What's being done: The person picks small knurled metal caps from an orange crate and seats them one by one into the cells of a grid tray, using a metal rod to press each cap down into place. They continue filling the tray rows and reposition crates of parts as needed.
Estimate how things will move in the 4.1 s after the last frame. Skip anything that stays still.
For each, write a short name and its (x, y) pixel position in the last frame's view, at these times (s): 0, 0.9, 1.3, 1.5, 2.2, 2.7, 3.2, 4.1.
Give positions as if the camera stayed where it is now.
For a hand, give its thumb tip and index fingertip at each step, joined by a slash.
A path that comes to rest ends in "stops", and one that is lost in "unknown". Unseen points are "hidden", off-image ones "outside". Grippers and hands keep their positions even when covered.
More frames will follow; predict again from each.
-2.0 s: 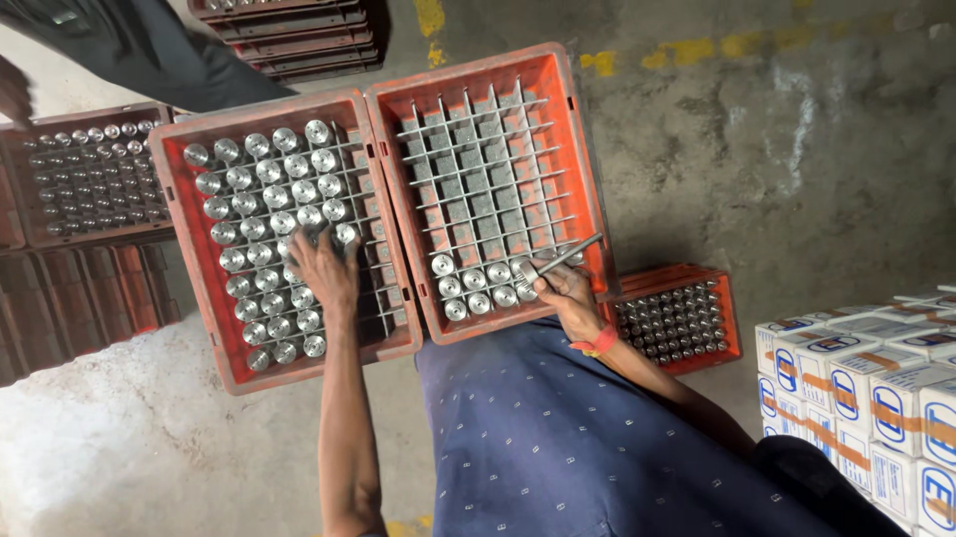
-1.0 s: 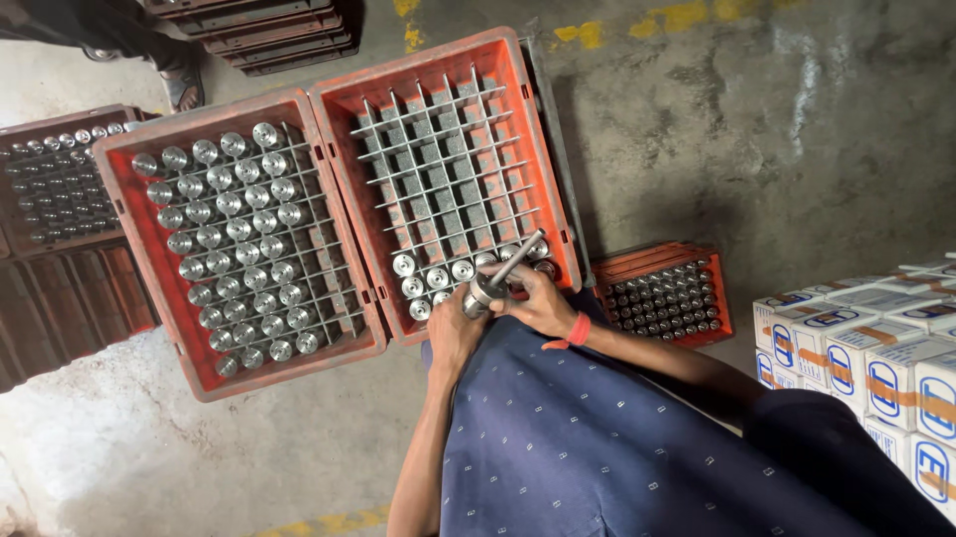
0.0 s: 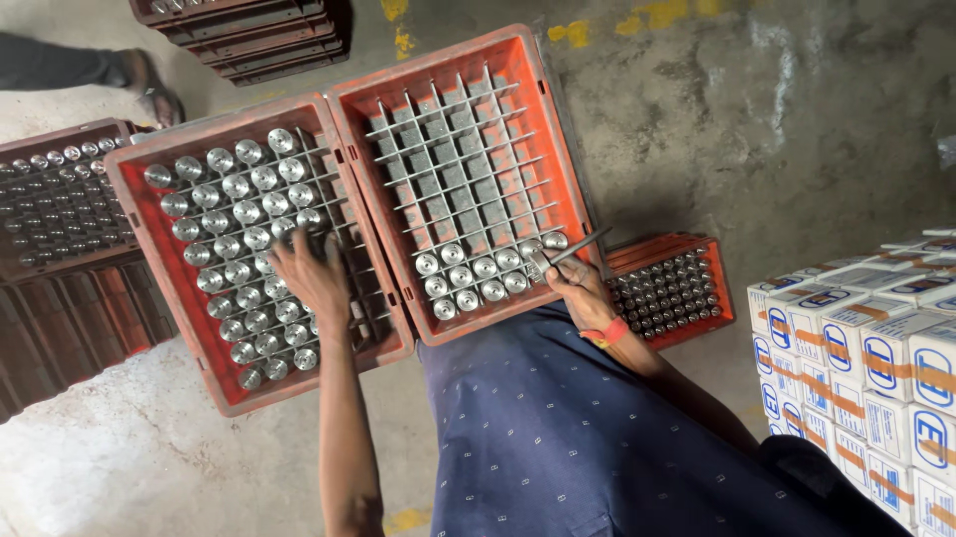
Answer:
metal rod tool with round head: (568, 251) (523, 250) (542, 265) (544, 256) (576, 240) (558, 250) (559, 255) (595, 262)
shiny metal cylinder: (309, 221) (472, 302) (511, 304) (515, 302) (475, 246) stops
shiny metal cylinder: (300, 194) (300, 194) (300, 194) (300, 194) (300, 194) (303, 193) (350, 255) (569, 301)
left hand: (334, 228)/(313, 220) (489, 297)/(474, 291) (522, 316)/(509, 301) (528, 316)/(516, 299) (464, 281)/(464, 261) (322, 191)/(285, 175) (357, 271)/(340, 247) (572, 319)/(553, 295)
right hand: (545, 271)/(539, 251) (505, 289)/(497, 260) (526, 310)/(511, 277) (531, 303)/(514, 272) (547, 267)/(547, 239) (530, 277)/(527, 251) (533, 289)/(528, 261) (586, 305)/(566, 272)

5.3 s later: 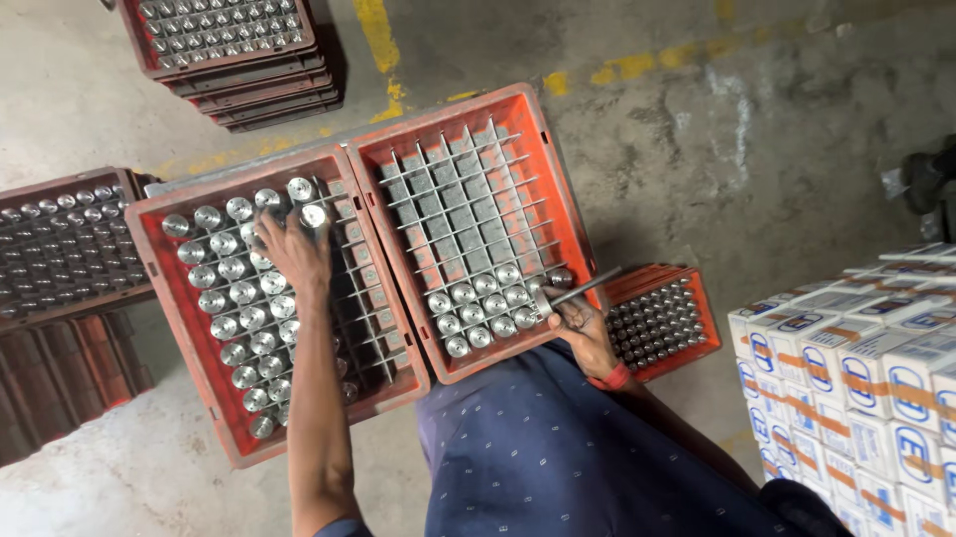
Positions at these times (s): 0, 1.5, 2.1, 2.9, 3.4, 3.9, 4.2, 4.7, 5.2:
metal rod tool with round head: (577, 291) (612, 244) (613, 276) (549, 279) (539, 307) (623, 238) (619, 259) (577, 272) (558, 288)
shiny metal cylinder: (312, 215) (527, 270) stops
shiny metal cylinder: (300, 189) (300, 189) (300, 189) (424, 293) (518, 343) (551, 267) (552, 256) stops
shiny metal cylinder: (345, 392) (345, 392) (345, 392) (345, 392) (345, 392) (345, 392) (345, 392) (345, 389) (318, 436)
left hand: (332, 213)/(295, 199) (520, 303)/(515, 272) (321, 207)/(282, 195) (441, 287)/(431, 290) (530, 352)/(515, 338) (546, 293)/(535, 261) (522, 300)/(521, 283) (352, 389)/(322, 390) (326, 441)/(292, 429)
right hand: (551, 319)/(549, 290) (589, 271)/(582, 245) (585, 300)/(583, 273) (527, 314)/(521, 286) (533, 350)/(513, 317) (594, 264)/(591, 236) (595, 284)/(590, 255) (559, 309)/(553, 286) (537, 325)/(527, 297)

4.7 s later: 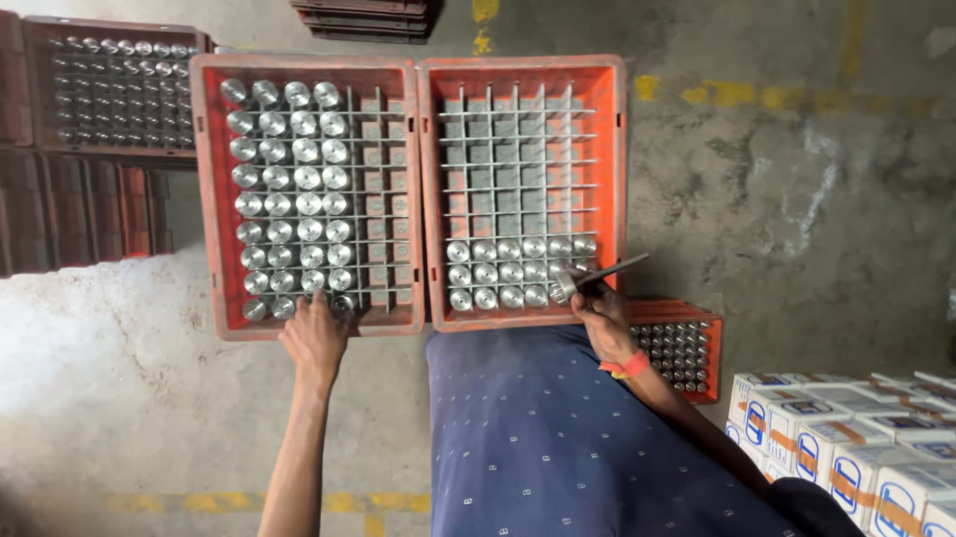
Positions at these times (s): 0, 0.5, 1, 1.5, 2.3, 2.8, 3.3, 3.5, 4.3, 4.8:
metal rod tool with round head: (602, 273) (578, 282) (549, 264) (578, 275) (605, 281) (577, 271) (554, 262) (574, 279) (618, 248) (606, 279)
shiny metal cylinder: (342, 306) (302, 333) (495, 300) (524, 307) (454, 226) stops
shiny metal cylinder: (341, 279) (341, 279) (341, 279) (341, 279) (339, 281) (318, 301) (497, 302) (520, 313) (474, 245) (473, 231)
left hand: (349, 311)/(320, 301) (308, 344)/(281, 321) (496, 308)/(482, 295) (525, 320)/(503, 300) (354, 288)/(332, 276) (317, 316)/(288, 292) (496, 318)/(490, 303) (517, 333)/(516, 317) (452, 277)/(455, 230) (352, 287)/(343, 273)
right hand: (571, 302)/(573, 279) (544, 310)/(544, 281) (522, 304)/(516, 270) (553, 307)/(550, 272) (570, 300)/(574, 274) (543, 295)/(544, 269) (528, 303)/(522, 267) (548, 317)/(539, 278) (576, 270)/(584, 237) (569, 302)/(573, 277)

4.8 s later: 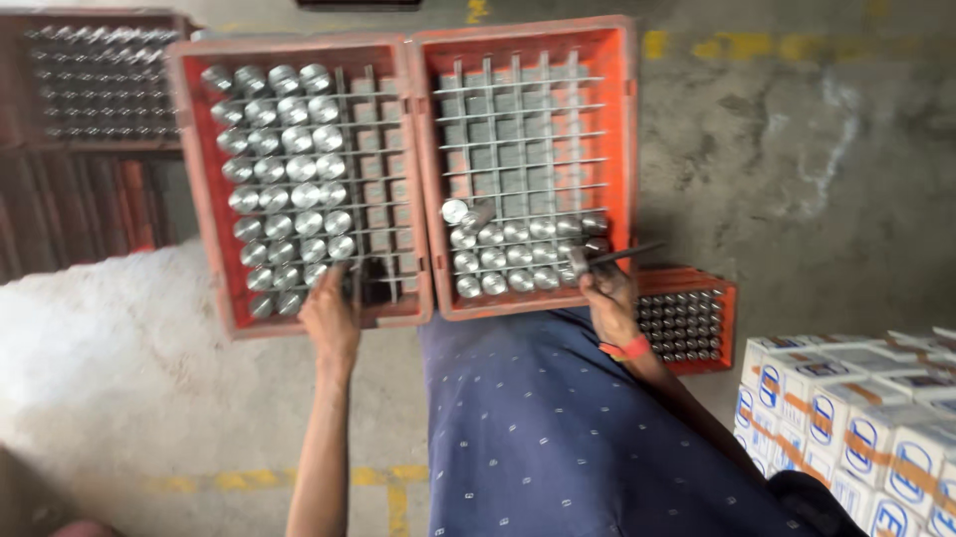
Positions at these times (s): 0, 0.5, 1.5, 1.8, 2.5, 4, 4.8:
metal rod tool with round head: (617, 255) (576, 248) (593, 264) (649, 233) (615, 259) (619, 231) (611, 243)
shiny metal cylinder: (313, 300) (310, 301) (555, 290) (505, 236) (512, 206) stops
shiny metal cylinder: (315, 273) (315, 273) (315, 273) (315, 273) (312, 274) (536, 264) (539, 203)
left hand: (358, 276)/(347, 263) (347, 305)/(303, 301) (555, 305)/(546, 277) (505, 257)/(490, 223) (330, 282)/(297, 266) (534, 279)/(516, 253) (443, 232)/(437, 224)
right hand: (579, 280)/(583, 254) (546, 282)/(546, 250) (564, 300)/(561, 263) (607, 256)/(611, 227) (580, 280)/(583, 253) (586, 263)/(585, 232) (577, 264)/(580, 240)

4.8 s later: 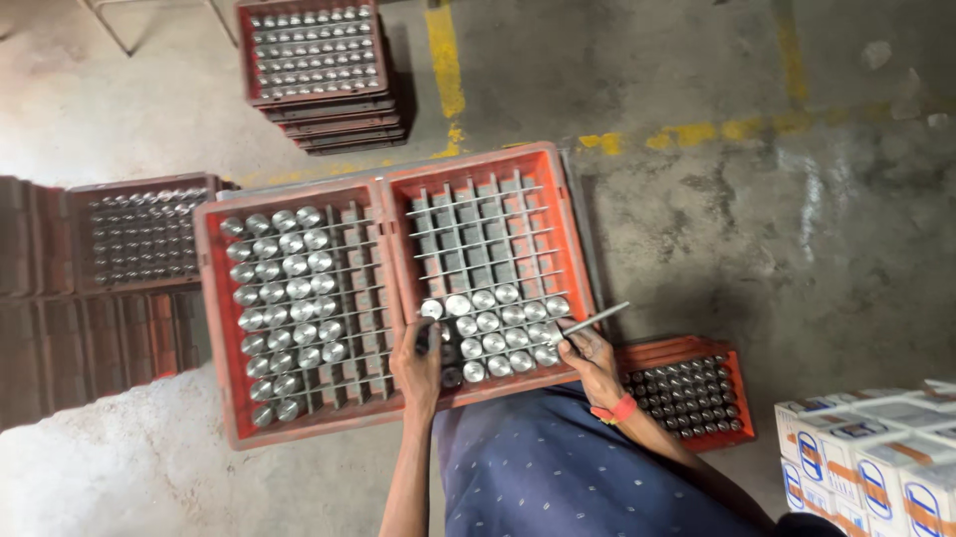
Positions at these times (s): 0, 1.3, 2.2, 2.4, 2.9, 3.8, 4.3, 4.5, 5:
metal rod tool with round head: (589, 321) (570, 341) (632, 313) (622, 331) (589, 328) (549, 330) (569, 338) (623, 295) (625, 315)
shiny metal cylinder: (333, 352) (524, 388) (520, 292) (529, 288) stops
shiny metal cylinder: (309, 358) (309, 358) (309, 358) (309, 358) (314, 364) (501, 376) (526, 377) (533, 334) (552, 285)
left hand: (429, 329)/(424, 321) (533, 399)/(520, 390) (516, 340)/(518, 323) (464, 378)/(461, 370) (337, 383)/(309, 370) (519, 390)/(505, 379) (539, 399)/(526, 377) (545, 354)/(526, 327) (503, 338)/(504, 324)
right hand: (560, 345)/(561, 322) (551, 387)/(537, 350) (599, 341)/(597, 314) (592, 362)/(591, 336) (564, 364)/(560, 332) (529, 378)/(516, 341) (556, 384)/(537, 349) (588, 329)/(585, 295) (589, 347)/(591, 311)

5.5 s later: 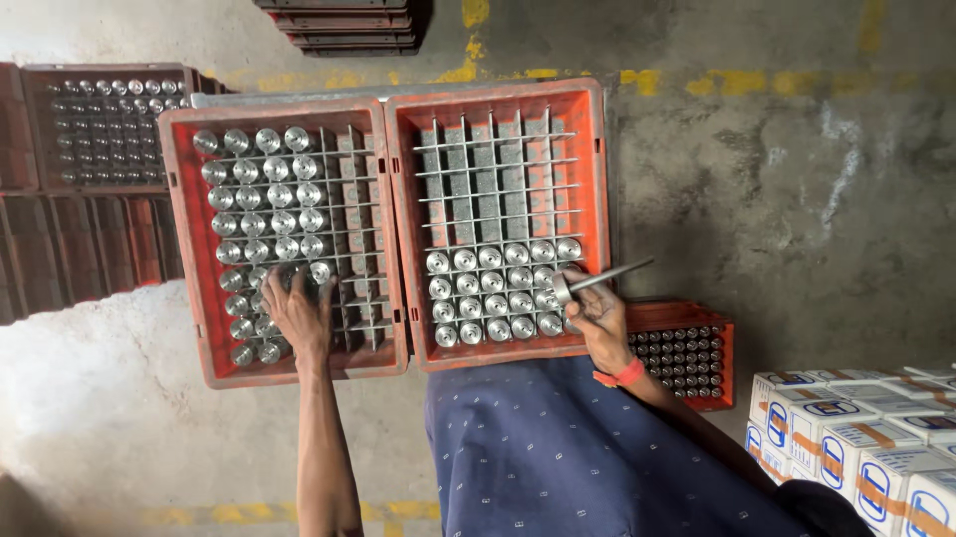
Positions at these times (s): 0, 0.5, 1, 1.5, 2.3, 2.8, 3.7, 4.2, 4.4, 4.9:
metal rod tool with round head: (602, 277) (551, 280) (573, 301) (582, 276) (596, 274) (579, 280) (584, 264) (586, 282) (584, 282) (560, 284)
shiny metal cylinder: (318, 273) (402, 298) (515, 333) (486, 311) (433, 237) stops
shiny metal cylinder: (312, 246) (312, 246) (312, 246) (312, 246) (312, 248) (343, 287) (478, 294) (462, 235) stops
shiny metal cylinder: (291, 270) (291, 270) (291, 270) (291, 270) (291, 270) (291, 270) (291, 270) (291, 270) (292, 275) (298, 318)
left hand: (332, 279)/(304, 265) (421, 289)/(412, 290) (522, 340)/(511, 329) (498, 324)/(476, 299) (325, 254)/(298, 239) (348, 293)/(343, 269) (495, 311)/(467, 283) (369, 273)/(364, 262) (307, 275)/(277, 266) (301, 330)/(291, 302)
right hand: (565, 307)/(568, 273) (521, 320)/(518, 285) (540, 341)/(535, 297) (549, 310)/(548, 275) (561, 302)/(563, 271) (548, 315)/(549, 279) (550, 295)/(552, 260) (555, 310)/(557, 281) (553, 309)/(553, 281) (532, 319)/(532, 286)

